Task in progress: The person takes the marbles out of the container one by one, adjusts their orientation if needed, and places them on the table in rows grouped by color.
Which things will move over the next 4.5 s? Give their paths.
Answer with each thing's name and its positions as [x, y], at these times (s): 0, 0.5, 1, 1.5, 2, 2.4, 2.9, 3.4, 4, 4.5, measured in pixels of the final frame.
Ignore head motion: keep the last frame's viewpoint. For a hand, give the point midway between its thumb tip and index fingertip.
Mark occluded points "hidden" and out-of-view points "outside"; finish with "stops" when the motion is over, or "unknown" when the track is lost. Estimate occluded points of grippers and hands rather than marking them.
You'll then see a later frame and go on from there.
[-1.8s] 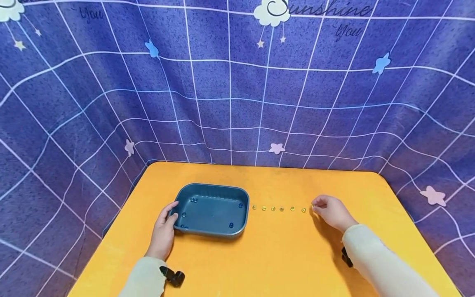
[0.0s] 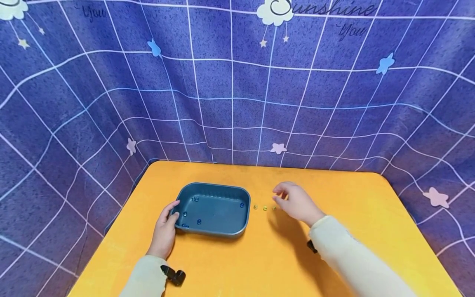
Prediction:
blue glass marble: [199, 222] [199, 222] [199, 222] [199, 222] [199, 222] [199, 222] [178, 222] [179, 223] [190, 218] [219, 227]
right hand: [268, 196] [235, 197] [222, 200] [197, 209] [183, 218] [179, 221] [178, 224] [180, 224] [187, 218] [212, 227]

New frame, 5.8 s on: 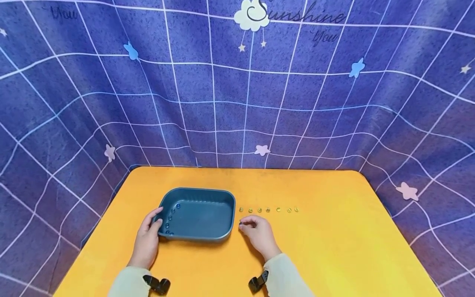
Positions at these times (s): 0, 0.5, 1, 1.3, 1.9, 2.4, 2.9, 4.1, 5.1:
right hand: [235, 224] [235, 225] [234, 224] [234, 224] [226, 209] [180, 221] [174, 224] [163, 228] [164, 229]

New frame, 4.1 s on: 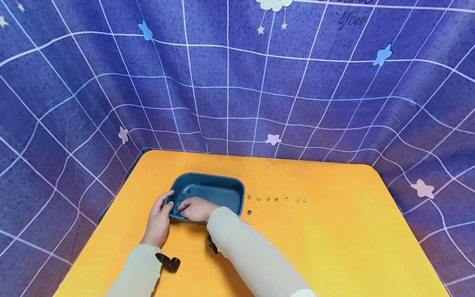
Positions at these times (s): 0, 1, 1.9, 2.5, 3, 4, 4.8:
blue glass marble: [180, 213] [180, 211] [201, 211] [220, 212] [235, 216] [259, 215] [259, 215]
right hand: [174, 212] [175, 213] [196, 211] [214, 212] [229, 216] [253, 214] [253, 215]

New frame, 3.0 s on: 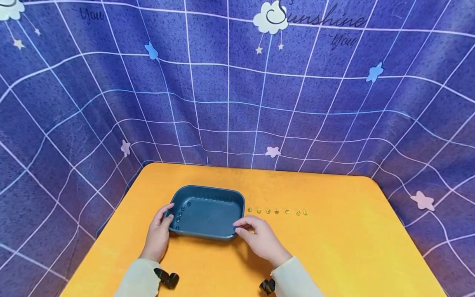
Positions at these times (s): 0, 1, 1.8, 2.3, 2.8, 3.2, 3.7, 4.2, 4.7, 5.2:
blue glass marble: [235, 227] [259, 225] stops
right hand: [230, 227] [254, 225] [254, 226] [253, 227] [254, 227] [247, 217] [205, 216] [178, 218] [175, 221] [172, 226]

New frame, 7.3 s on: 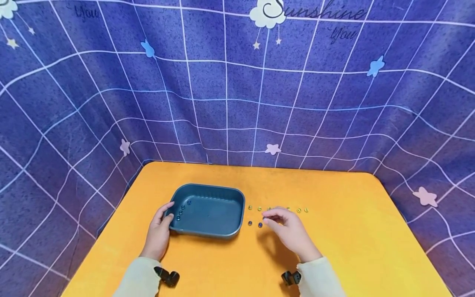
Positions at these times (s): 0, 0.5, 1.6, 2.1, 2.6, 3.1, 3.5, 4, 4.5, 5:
blue glass marble: [264, 218] [273, 221] [270, 225] stops
right hand: [257, 217] [267, 220] [265, 225] [265, 226] [265, 226] [265, 225] [269, 220] [262, 205] [217, 209] [183, 218]

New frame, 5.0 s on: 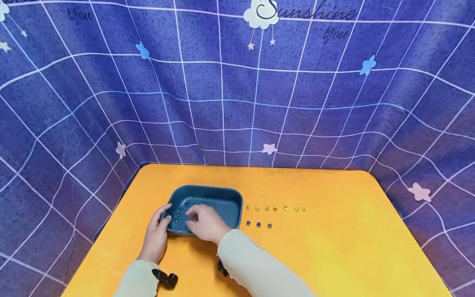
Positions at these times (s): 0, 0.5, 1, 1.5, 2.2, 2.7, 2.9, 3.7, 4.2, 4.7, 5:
blue glass marble: [176, 220] [176, 220] [176, 220] [174, 226] [178, 226] [182, 220] [188, 221] [232, 209] [260, 212] [277, 215] [278, 219]
right hand: [181, 219] [173, 221] [171, 221] [169, 228] [172, 228] [177, 222] [183, 223] [226, 209] [254, 213] [271, 215] [273, 219]

